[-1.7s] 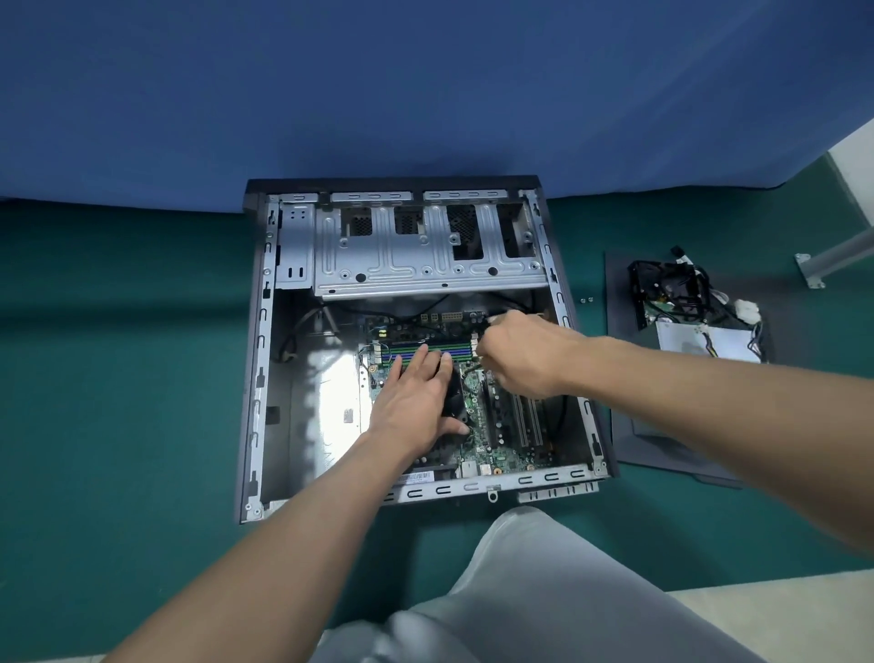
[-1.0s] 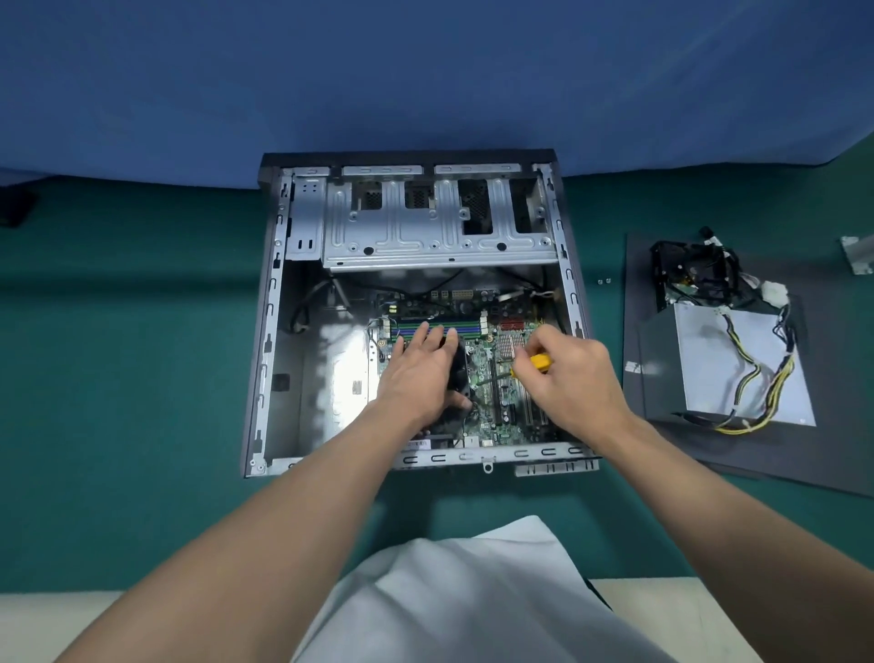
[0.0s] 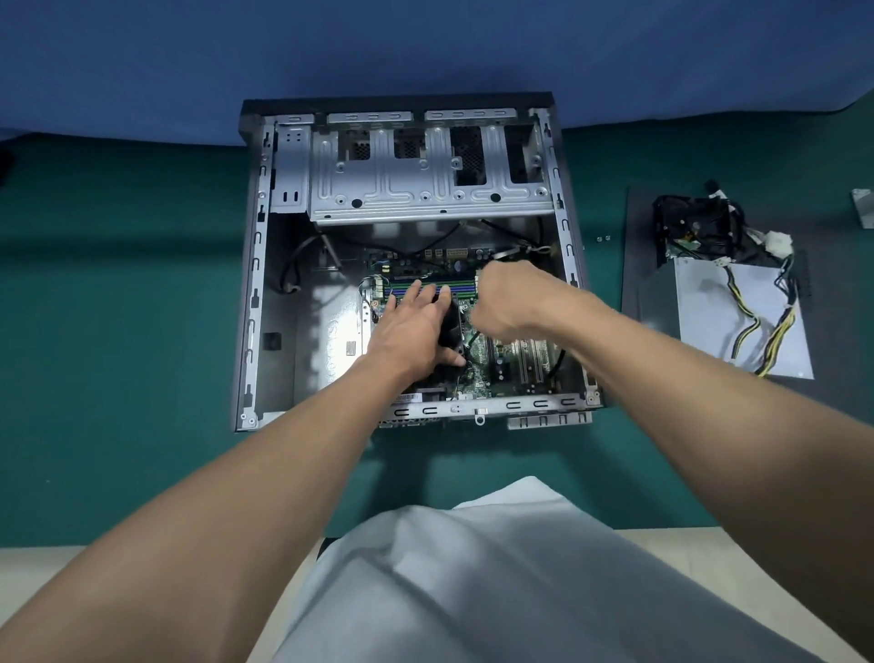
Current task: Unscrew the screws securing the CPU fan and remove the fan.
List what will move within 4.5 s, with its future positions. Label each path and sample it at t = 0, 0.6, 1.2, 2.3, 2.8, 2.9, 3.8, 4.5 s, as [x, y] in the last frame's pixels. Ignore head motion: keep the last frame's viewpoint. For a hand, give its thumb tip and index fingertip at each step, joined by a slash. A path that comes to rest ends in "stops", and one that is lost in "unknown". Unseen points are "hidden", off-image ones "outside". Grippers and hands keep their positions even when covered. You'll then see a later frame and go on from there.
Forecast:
left hand: [464, 359]/[444, 282] [464, 358]/[447, 283] [466, 358]/[446, 282] [448, 339]/[445, 277] [467, 356]/[443, 278] stops
right hand: [478, 302]/[499, 318] [470, 317]/[491, 325] [470, 316]/[471, 328] [452, 342]/[443, 333] [475, 329]/[471, 346] [469, 327]/[479, 324] [473, 329]/[476, 330] [477, 324]/[483, 329]

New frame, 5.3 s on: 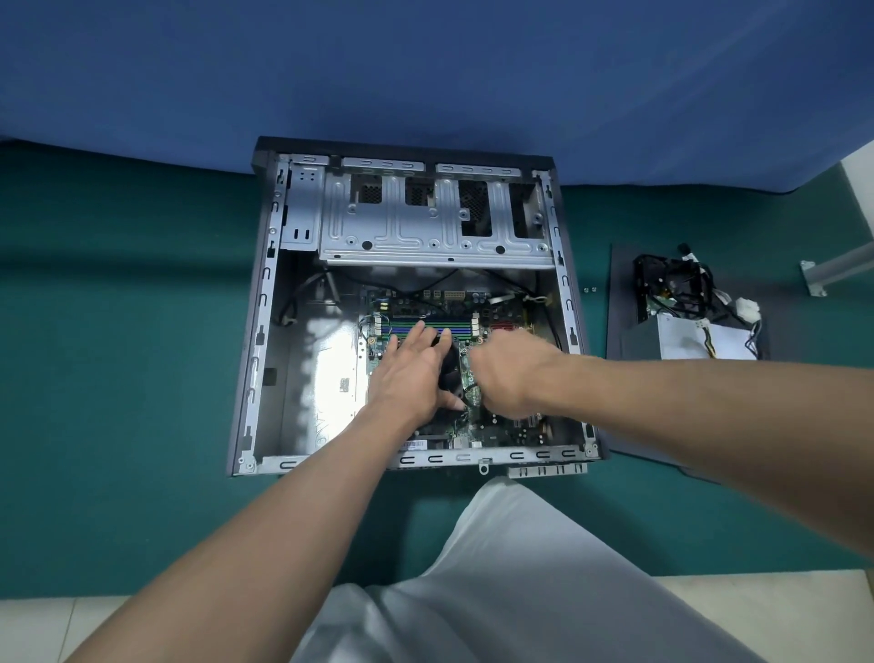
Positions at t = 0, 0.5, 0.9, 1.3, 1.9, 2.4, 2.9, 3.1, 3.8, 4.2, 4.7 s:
yellow-handled screwdriver: [475, 385] [494, 374] [494, 375] [493, 375] hidden hidden [492, 376] [477, 386] stops
right hand: [481, 378]/[488, 380] [486, 351]/[487, 367] [450, 380]/[452, 372] [487, 366]/[486, 380] [443, 369]/[469, 372] [477, 380]/[478, 380] [484, 368]/[479, 377] [485, 375]/[489, 368] [486, 367]/[490, 374] [449, 383]/[461, 376] [485, 369]/[487, 371]

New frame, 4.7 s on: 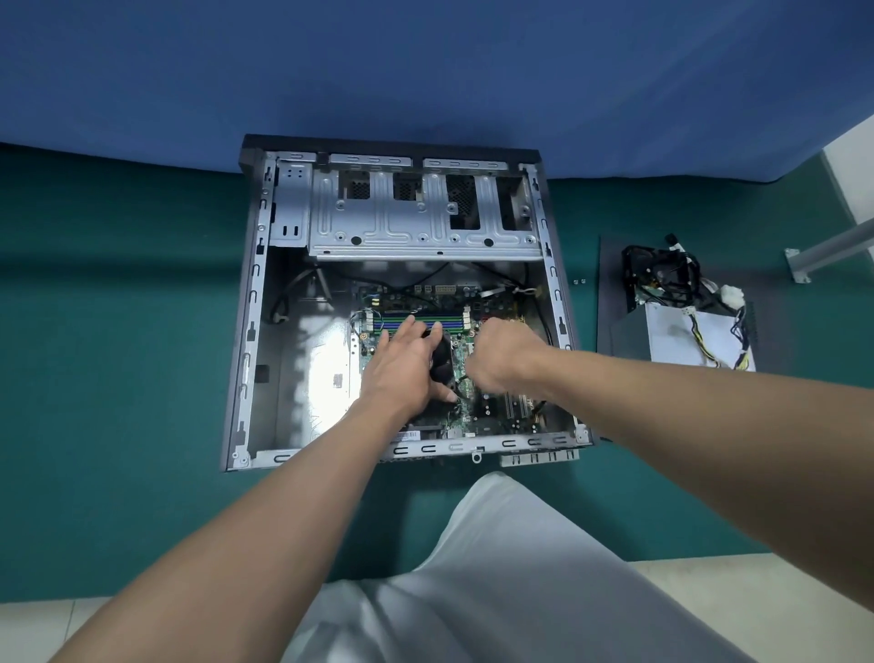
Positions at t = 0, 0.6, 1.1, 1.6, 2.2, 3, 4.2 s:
yellow-handled screwdriver: [466, 377] [485, 360] [477, 368] [469, 375] [479, 370] [482, 360] [467, 373]
right hand: [476, 360]/[478, 361] [481, 337]/[475, 347] [461, 362]/[461, 365] [476, 359]/[486, 360] [483, 357]/[475, 367] [473, 331]/[472, 345] [479, 356]/[488, 359]

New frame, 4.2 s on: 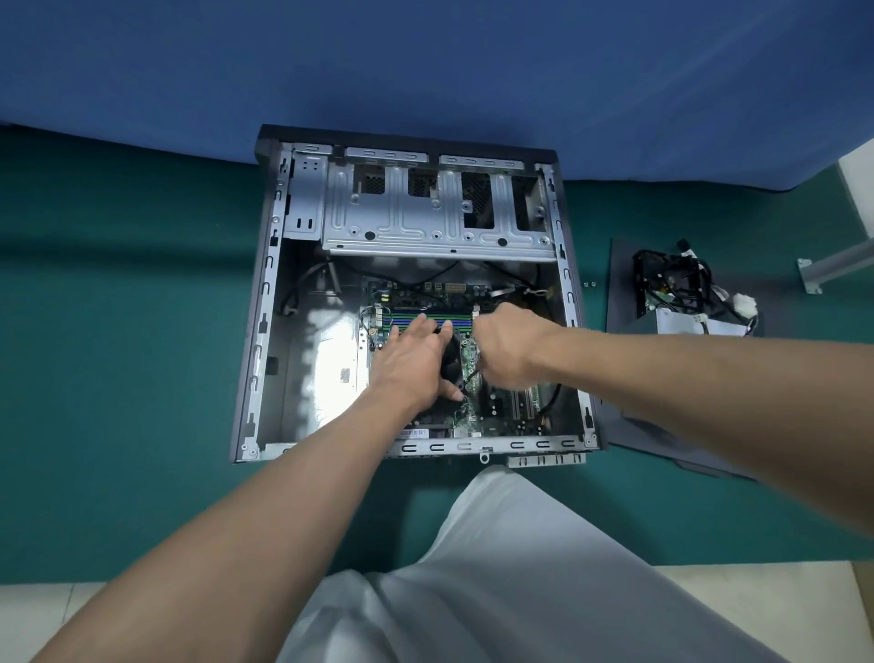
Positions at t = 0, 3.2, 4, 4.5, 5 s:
yellow-handled screwdriver: [477, 373] hidden hidden hidden [477, 276]

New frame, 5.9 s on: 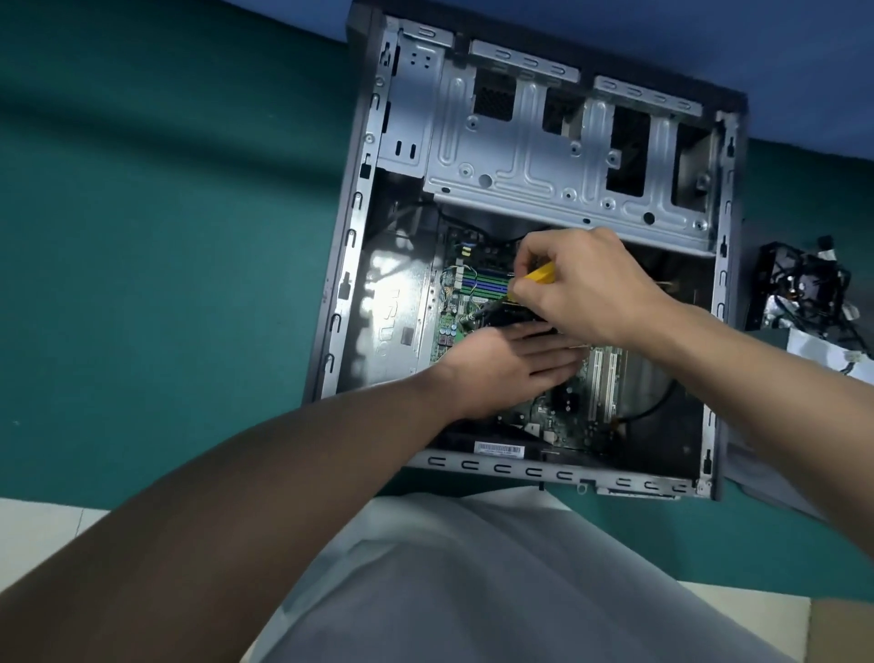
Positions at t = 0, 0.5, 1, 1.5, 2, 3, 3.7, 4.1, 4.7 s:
yellow-handled screwdriver: [535, 278] [487, 305] [505, 292] [496, 298] [486, 299] [476, 312] [468, 316] [507, 294] [494, 297]
left hand: [524, 370]/[583, 351] [521, 369]/[584, 357] [523, 373]/[586, 358] [545, 383]/[592, 356] [555, 366]/[538, 296] [548, 366]/[531, 325] [552, 368]/[545, 288] [561, 374]/[551, 285] [559, 371]/[546, 294]
right hand: [513, 281]/[520, 286] [489, 280]/[521, 298] [502, 274]/[512, 300] [505, 292]/[527, 292] [496, 281]/[515, 300] [487, 323]/[511, 303] [475, 300]/[514, 286] [494, 284]/[494, 302] [471, 281]/[496, 296]

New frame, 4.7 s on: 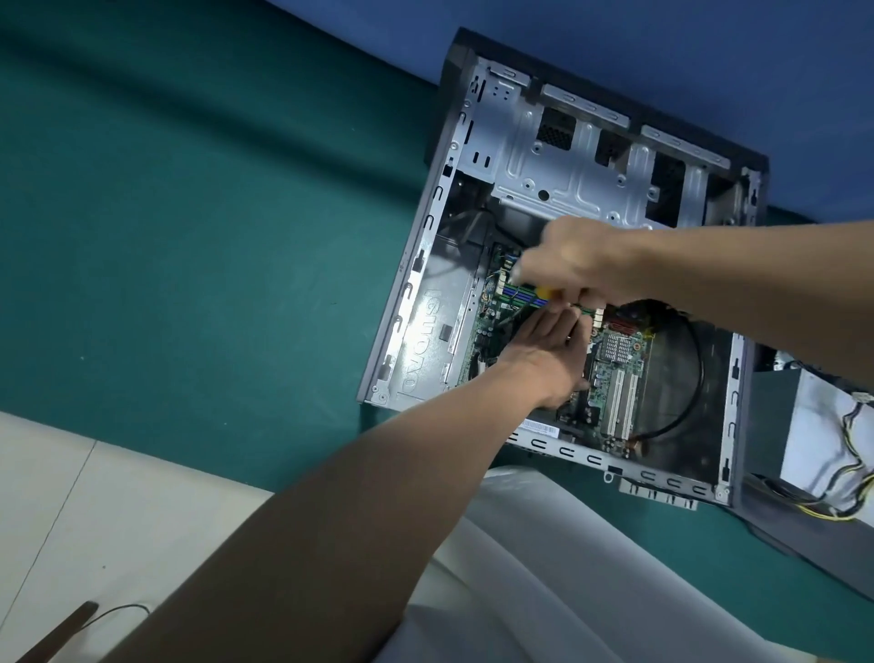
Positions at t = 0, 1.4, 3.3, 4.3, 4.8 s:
yellow-handled screwdriver: [541, 294] [560, 300] [547, 302] [527, 307] [529, 303]
right hand: [521, 278]/[543, 293] [545, 291]/[547, 309] [521, 288]/[544, 304] [534, 286]/[550, 301] unknown

